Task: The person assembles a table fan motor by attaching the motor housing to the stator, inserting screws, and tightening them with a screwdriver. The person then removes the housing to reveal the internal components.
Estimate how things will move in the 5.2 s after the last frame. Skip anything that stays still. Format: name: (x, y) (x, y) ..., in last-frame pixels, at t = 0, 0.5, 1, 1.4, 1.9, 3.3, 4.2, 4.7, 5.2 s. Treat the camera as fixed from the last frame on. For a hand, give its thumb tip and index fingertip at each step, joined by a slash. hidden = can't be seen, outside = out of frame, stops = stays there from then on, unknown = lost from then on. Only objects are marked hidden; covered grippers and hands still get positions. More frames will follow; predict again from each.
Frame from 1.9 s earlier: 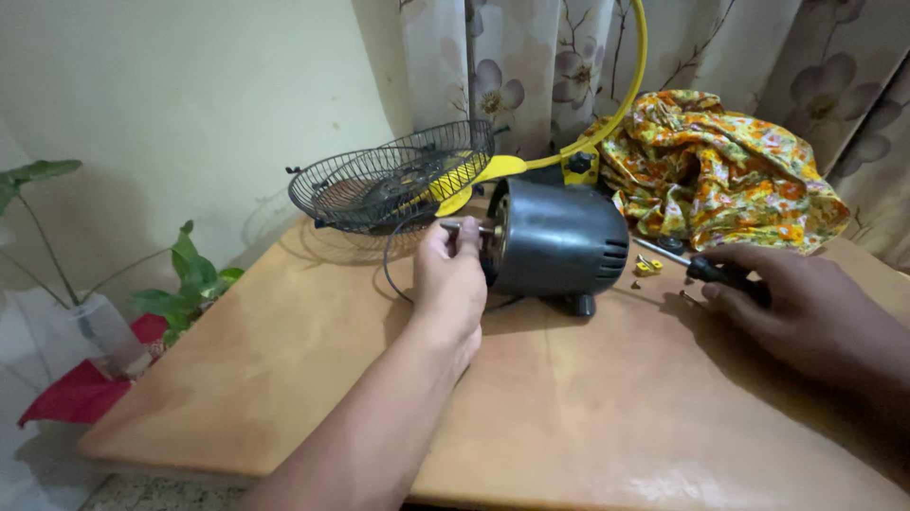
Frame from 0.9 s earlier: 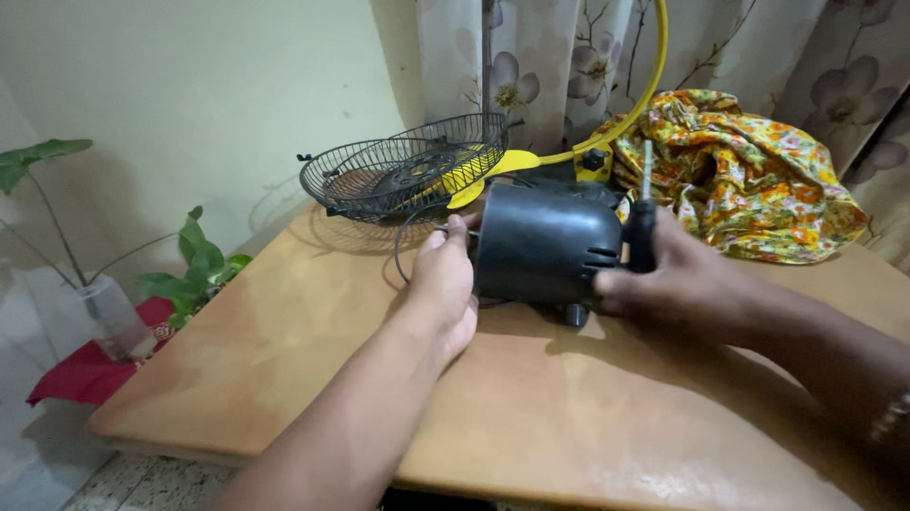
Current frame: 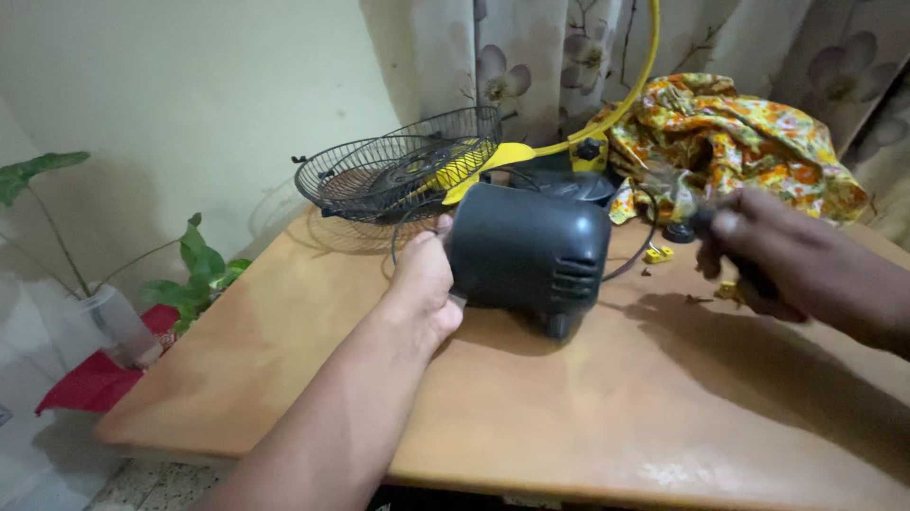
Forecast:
black fan motor with housing: (528, 253) (527, 249) (529, 252) (529, 253) (529, 250) (565, 250) stops
black-handled screwdriver: (714, 231) (689, 291) (691, 297) (692, 287) (695, 289) (722, 283) stops
left hand: (458, 216)/(473, 218) (463, 219)/(476, 221) (475, 219)/(484, 222) (469, 215)/(482, 219) (464, 211)/(470, 219) (500, 227)/(503, 190) (502, 241)/(505, 191) (501, 230)/(508, 191) (500, 231)/(510, 192)
right hand: (725, 227)/(707, 244) (701, 289)/(671, 283) (699, 284)/(675, 293) (693, 310)/(667, 261) (712, 303)/(682, 274) (726, 290)/(712, 271) (737, 292)/(712, 272) (739, 292)/(713, 270) (742, 296)/(724, 273)

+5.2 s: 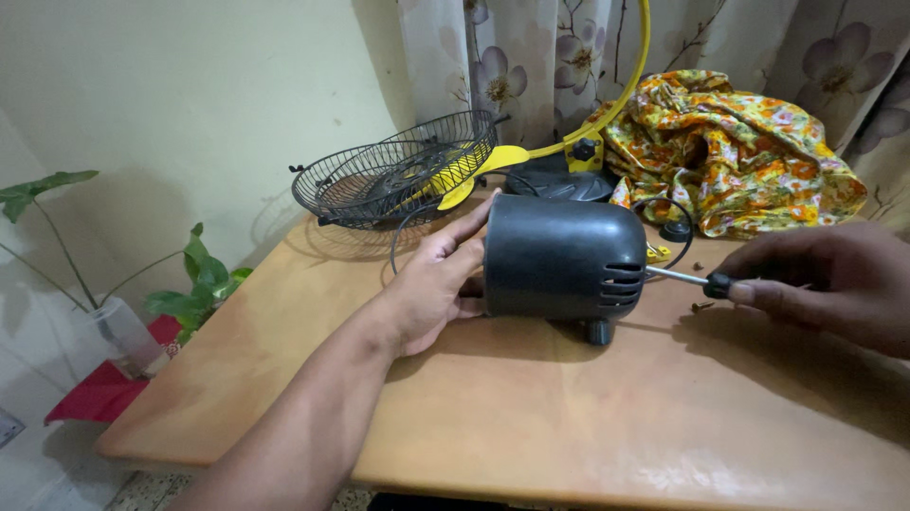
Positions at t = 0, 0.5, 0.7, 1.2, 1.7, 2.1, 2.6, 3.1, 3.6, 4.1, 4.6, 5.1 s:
black-handled screwdriver: (725, 288) (730, 274) (736, 285) (741, 279) (738, 278) (743, 287) (742, 281) (738, 278) (741, 281) (741, 278) (738, 275) (744, 271)
left hand: (492, 240)/(502, 199) (496, 238)/(507, 200) (492, 237)/(503, 198) (501, 246)/(508, 200) (497, 239)/(508, 202) (501, 251)/(506, 200) (500, 245)/(504, 203) (499, 235)/(510, 203) (497, 238)/(507, 198) (502, 248)/(498, 194) (515, 261)/(502, 189) (509, 254)/(506, 197)
right hand: (743, 297)/(725, 274) (730, 291)/(722, 263) (754, 284)/(727, 276) (758, 286)/(734, 268) (746, 303)/(740, 275) (772, 287)/(747, 275) (764, 281)/(740, 267) (756, 290)/(739, 274) (747, 309)/(742, 277) (740, 309)/(740, 273) (728, 308)/(729, 283) (747, 294)/(733, 257)

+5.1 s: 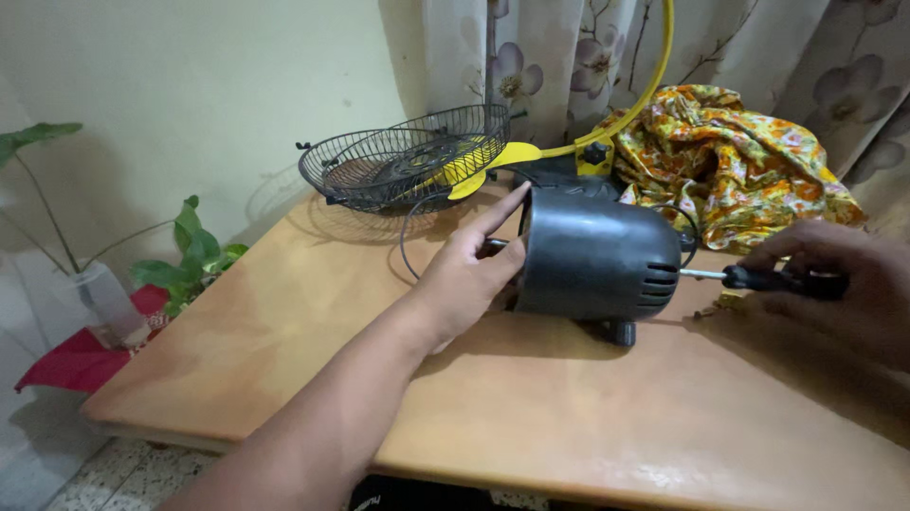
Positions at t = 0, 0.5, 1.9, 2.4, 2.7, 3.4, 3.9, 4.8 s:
black-handled screwdriver: (754, 280) (759, 285) (769, 272) (764, 286) (761, 282) (757, 288) (760, 292) (732, 281)
left hand: (530, 243)/(529, 186) (527, 233)/(531, 183) (527, 233)/(529, 188) (529, 235)/(530, 187) (529, 235)/(533, 187) (529, 234)/(531, 183) (527, 240)/(527, 192) (530, 242)/(471, 183)
right hand: (754, 303)/(743, 266) (747, 314)/(746, 273) (760, 298)/(756, 266) (753, 312)/(758, 272) (758, 299)/(745, 275) (764, 287)/(759, 290) (740, 317)/(735, 288) (700, 288)/(721, 175)

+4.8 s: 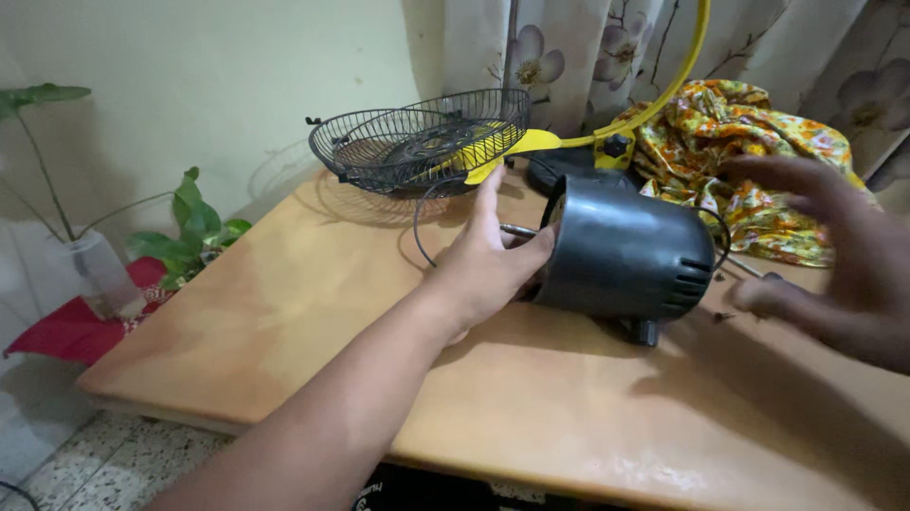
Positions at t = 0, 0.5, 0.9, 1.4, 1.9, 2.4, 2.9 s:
black fan motor with housing: (623, 253) (607, 210) (581, 167) (580, 184) (589, 193) (587, 220) (589, 226)
left hand: (555, 236)/(493, 173) (561, 209)/(456, 123) (562, 239)/(488, 129) (603, 272)/(508, 135) (613, 289)/(517, 131) (506, 178)/(546, 166) (536, 181)/(542, 166)
right hand: (729, 289)/(759, 173) (619, 290)/(646, 146) (592, 268)/(645, 120) (605, 255)/(582, 184) (663, 177)/(573, 178) (672, 183)/(584, 179) (654, 185)/(576, 179)

